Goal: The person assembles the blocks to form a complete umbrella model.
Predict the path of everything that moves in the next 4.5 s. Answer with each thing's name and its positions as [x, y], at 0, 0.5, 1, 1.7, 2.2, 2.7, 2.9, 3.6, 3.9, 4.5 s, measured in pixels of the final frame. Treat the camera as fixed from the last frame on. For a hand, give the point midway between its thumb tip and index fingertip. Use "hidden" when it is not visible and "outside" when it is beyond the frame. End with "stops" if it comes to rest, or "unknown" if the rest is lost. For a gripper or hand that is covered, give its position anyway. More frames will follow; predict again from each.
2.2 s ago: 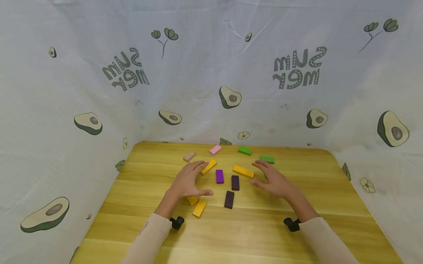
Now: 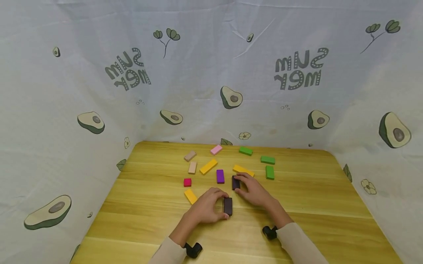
dark brown block: [236, 183] [236, 183] [236, 183] [236, 183] [236, 184] [235, 188] [234, 190] [229, 195] stops

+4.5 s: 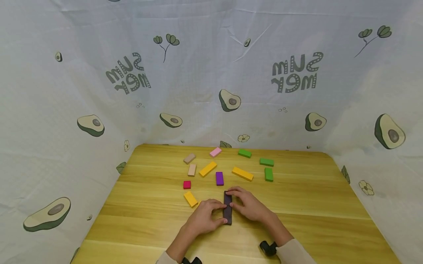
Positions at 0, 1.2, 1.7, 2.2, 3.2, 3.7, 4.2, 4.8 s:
left hand: [235, 215] [236, 215] [235, 215] [235, 215] [235, 215] [231, 203] [227, 182] [228, 180]

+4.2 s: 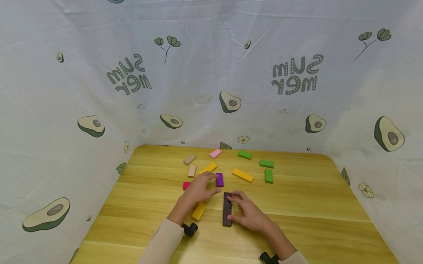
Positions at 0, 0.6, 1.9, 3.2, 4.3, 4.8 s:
purple block: [219, 180] [219, 180] [226, 184] stops
left hand: [227, 184] [228, 182] [234, 185] [236, 186] [237, 204] [237, 205]

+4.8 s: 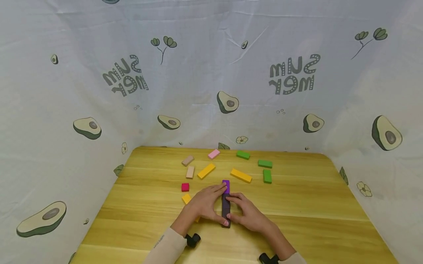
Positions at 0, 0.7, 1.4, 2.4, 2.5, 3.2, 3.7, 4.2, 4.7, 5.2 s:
right hand: [234, 207] [242, 189] [248, 176] [242, 175] [241, 176] [241, 178] [241, 179] [241, 179] [240, 181] [235, 194]

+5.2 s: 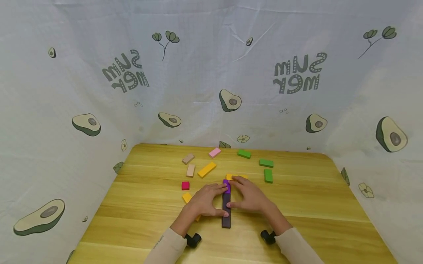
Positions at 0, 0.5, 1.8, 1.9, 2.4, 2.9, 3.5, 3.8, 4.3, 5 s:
long yellow block: [207, 169] [207, 169] [207, 169] [207, 169] [207, 169] [209, 171] [216, 174] stops

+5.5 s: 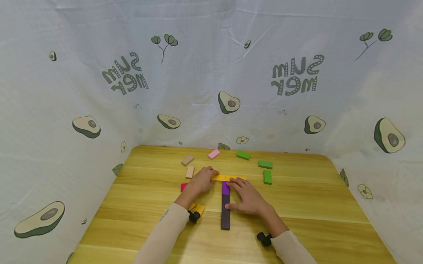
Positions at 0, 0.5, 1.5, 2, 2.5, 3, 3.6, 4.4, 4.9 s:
green block: [268, 177] [268, 177] [268, 177] [268, 177] [268, 177] [267, 177] [267, 177] [253, 178] [251, 177]
left hand: [225, 179] [228, 182] [236, 198] [237, 197] unknown

